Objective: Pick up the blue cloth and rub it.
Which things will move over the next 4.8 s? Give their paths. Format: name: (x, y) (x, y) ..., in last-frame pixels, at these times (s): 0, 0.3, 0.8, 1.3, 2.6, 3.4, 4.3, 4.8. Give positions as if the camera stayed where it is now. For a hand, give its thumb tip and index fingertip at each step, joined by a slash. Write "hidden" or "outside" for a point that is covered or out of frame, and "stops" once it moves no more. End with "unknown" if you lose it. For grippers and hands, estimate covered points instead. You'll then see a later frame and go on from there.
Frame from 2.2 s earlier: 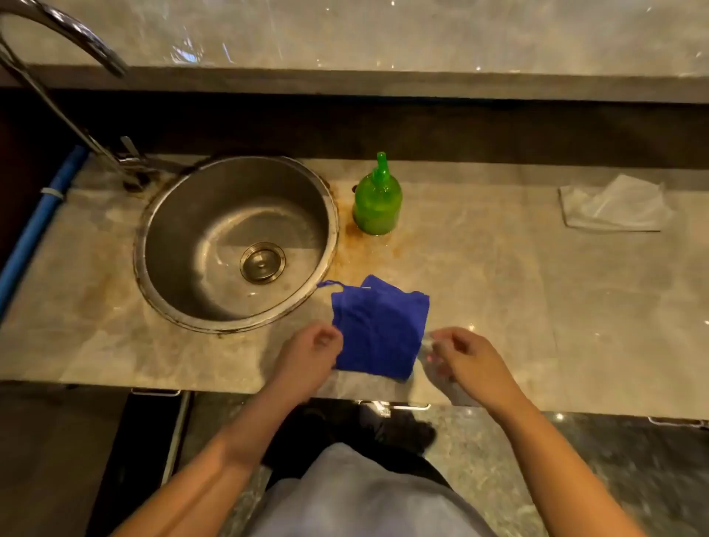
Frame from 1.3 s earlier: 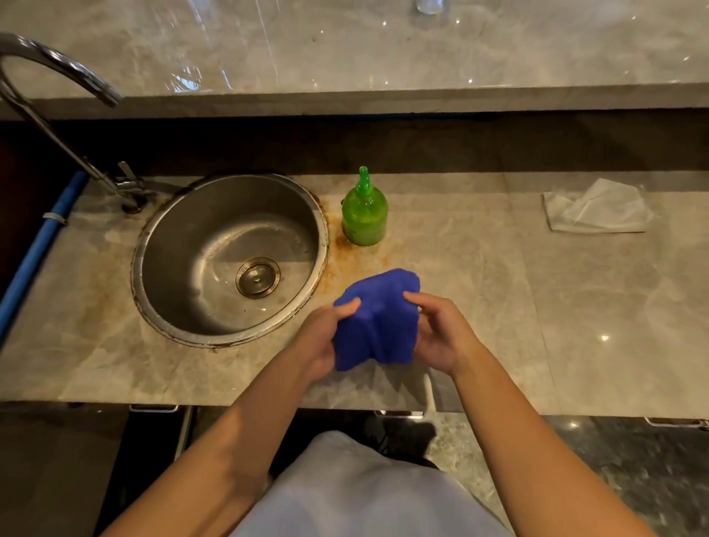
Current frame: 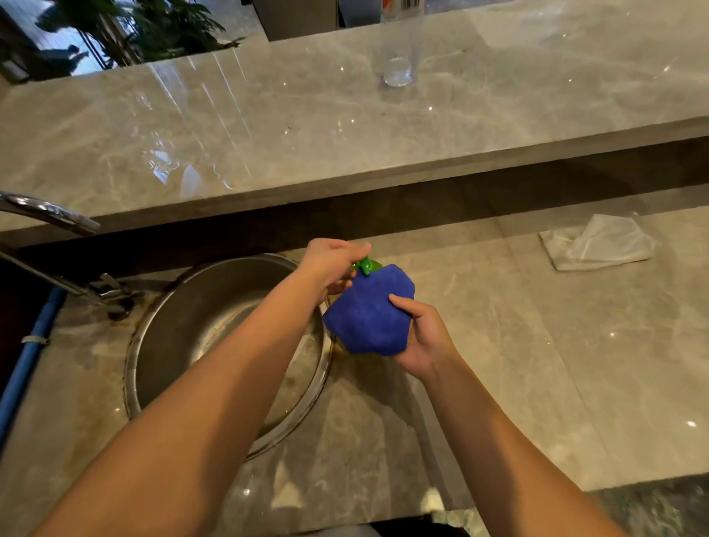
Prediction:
blue cloth: (371, 312) (367, 312) (379, 326) (369, 374) (221, 481) outside (155, 474) (227, 489)
left hand: (371, 246)/(365, 249) (370, 247)/(365, 252) (327, 253)/(324, 266) (330, 314)/(366, 324) (142, 347)/(148, 415) (130, 433)/(194, 520) (12, 353)/(27, 434) (112, 408)/(191, 477)
right hand: (380, 300)/(369, 290) (378, 298)/(366, 288) (396, 294)/(378, 288) (366, 327)/(362, 315) (182, 318)/(227, 418) (224, 410)/(267, 473) (137, 409)/(154, 428) (175, 318)/(226, 399)

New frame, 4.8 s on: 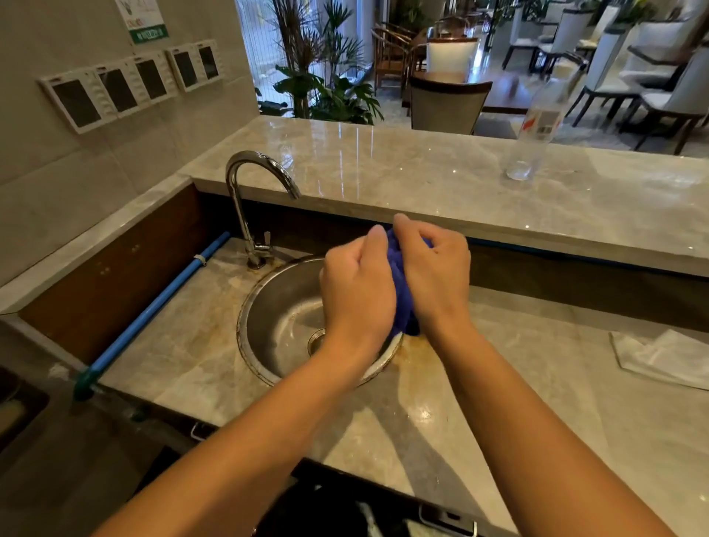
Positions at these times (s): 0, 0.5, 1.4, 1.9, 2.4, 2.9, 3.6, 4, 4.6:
blue cloth: (402, 285) (372, 281) (396, 278) (383, 269) (415, 287) (388, 257) (419, 249) (438, 253) (428, 264)
left hand: (376, 227)/(390, 272) (351, 207)/(364, 244) (378, 196)/(392, 242) (365, 197)/(374, 229) (395, 222)/(406, 270) (368, 193)/(382, 227) (415, 212)/(450, 227) (446, 189)/(423, 242) (423, 224)/(433, 236)
right hand: (402, 210)/(400, 261) (381, 224)/(396, 278) (413, 214)/(398, 263) (396, 203)/(394, 256) (410, 220)/(417, 263) (411, 213)/(399, 247) (438, 184)/(428, 199) (449, 215)/(453, 232) (442, 201)/(446, 250)

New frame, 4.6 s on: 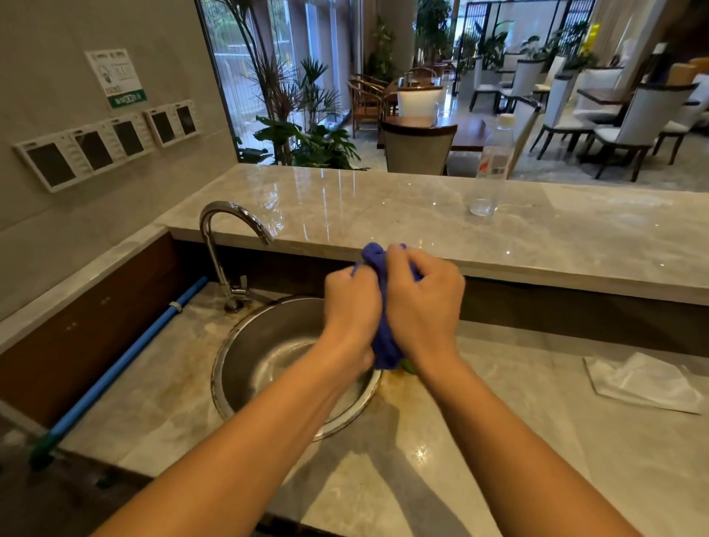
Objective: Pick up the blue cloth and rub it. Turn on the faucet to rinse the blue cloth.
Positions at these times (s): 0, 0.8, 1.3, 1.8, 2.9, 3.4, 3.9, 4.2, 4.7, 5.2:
blue cloth: (383, 308) (387, 332) (356, 303) (358, 355) (262, 306) (281, 293) (272, 295) (273, 298) (282, 289) (288, 293)
left hand: (379, 269)/(386, 281) (379, 281)/(384, 299) (345, 293)/(342, 300) (347, 311)/(350, 322) (241, 271)/(243, 276) (243, 281)/(249, 278) (245, 288)/(248, 282) (246, 293)/(247, 285) (269, 262)/(285, 285) (280, 264)/(299, 278)
right hand: (391, 248)/(397, 295) (402, 261)/(400, 314) (351, 298)/(352, 347) (369, 299)/(371, 337) (265, 296)/(268, 296) (287, 280)/(286, 284) (277, 282)/(278, 284) (279, 285)/(280, 287) (284, 272)/(279, 274) (293, 275)/(290, 274)

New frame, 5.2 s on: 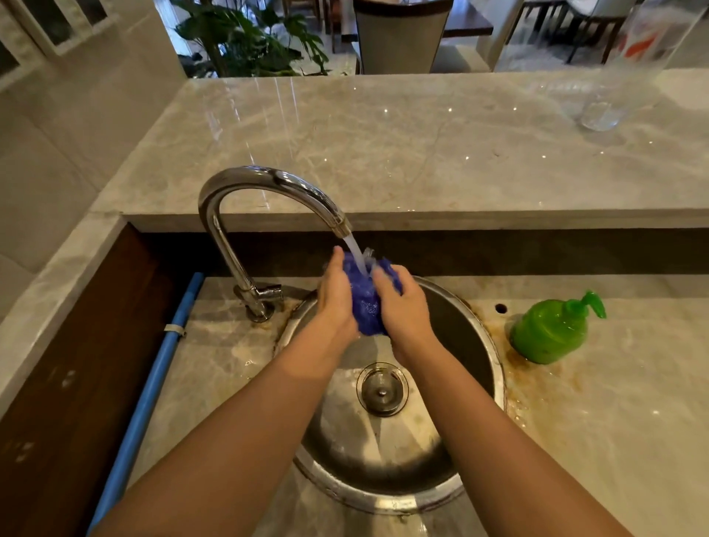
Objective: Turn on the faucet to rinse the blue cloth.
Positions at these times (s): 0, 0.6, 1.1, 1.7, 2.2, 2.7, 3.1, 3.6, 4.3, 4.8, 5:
blue cloth: (367, 295) (367, 300) (371, 292) (363, 304) (366, 290) (367, 290) (364, 289) (356, 301) (356, 303) (344, 295) (361, 295)
left hand: (341, 250)/(365, 264) (371, 258)/(368, 266) (365, 267)/(362, 260) (363, 256)/(384, 266) (339, 261)/(357, 269) (378, 254)/(380, 254) (342, 270)/(341, 270) (356, 250)/(366, 262) (361, 234)/(360, 245) (306, 259)/(298, 274) (362, 256)/(376, 269)
right hand: (377, 269)/(369, 267) (364, 258)/(351, 268) (379, 261)/(362, 270) (362, 237)/(366, 250) (375, 254)/(365, 258) (376, 250)/(362, 264) (367, 259)/(369, 247) (353, 299)/(365, 255) (378, 295)/(346, 309) (344, 243)/(336, 271) (372, 247)/(372, 269)

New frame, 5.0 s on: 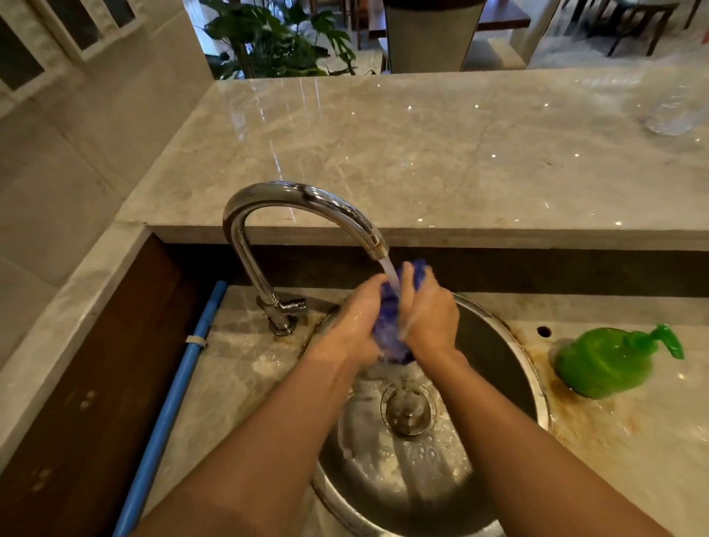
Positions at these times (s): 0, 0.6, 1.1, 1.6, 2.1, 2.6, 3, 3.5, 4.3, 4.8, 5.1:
blue cloth: (393, 317) (392, 332) (402, 307) (406, 324) (407, 287) (386, 310) (409, 321) (366, 296) (384, 307) (394, 313) (395, 318)
left hand: (396, 274)/(410, 289) (390, 297)/(409, 301) (379, 287)/(411, 306) (399, 267)/(417, 292) (423, 295)/(410, 301) (357, 278)/(379, 277) (405, 269)/(412, 282) (366, 273)/(374, 282) (379, 294)/(385, 285) (374, 284)/(389, 292) (395, 286)/(414, 291)
right hand: (406, 264)/(405, 287) (385, 260)/(382, 295) (398, 259)/(392, 273) (400, 265)/(388, 275) (394, 264)/(382, 277) (386, 269)/(380, 273) (420, 270)/(413, 287) (347, 273)/(351, 302) (361, 259)/(362, 297) (399, 277)/(390, 285) (407, 256)/(395, 287)

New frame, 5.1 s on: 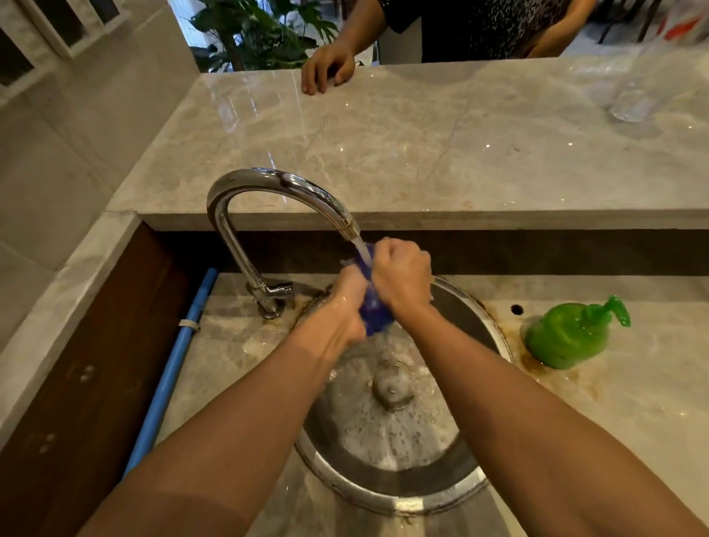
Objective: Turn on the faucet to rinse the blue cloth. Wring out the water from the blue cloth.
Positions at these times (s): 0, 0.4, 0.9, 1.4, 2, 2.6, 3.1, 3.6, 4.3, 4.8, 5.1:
blue cloth: (372, 297) (370, 288) (382, 251) (385, 282) (365, 280) (373, 296) (370, 297) (372, 301) (385, 286) (392, 288) (424, 301)
left hand: (372, 268)/(390, 272) (358, 258)/(370, 264) (350, 250)/(375, 266) (376, 265)/(376, 275) (351, 256)/(345, 248) (327, 266)/(323, 254) (288, 297)/(295, 281) (293, 298)/(296, 281) (353, 253)/(354, 273) (398, 242)/(435, 275) unknown
right hand: (381, 239)/(371, 268) (359, 255)/(357, 260) (360, 231)/(359, 251) (377, 270)/(361, 270) (395, 255)/(383, 262) (372, 271)/(363, 275) (379, 271)/(369, 269) (385, 268)/(373, 268) (372, 238)/(368, 253) (381, 254)/(403, 216) (413, 236)/(402, 246)

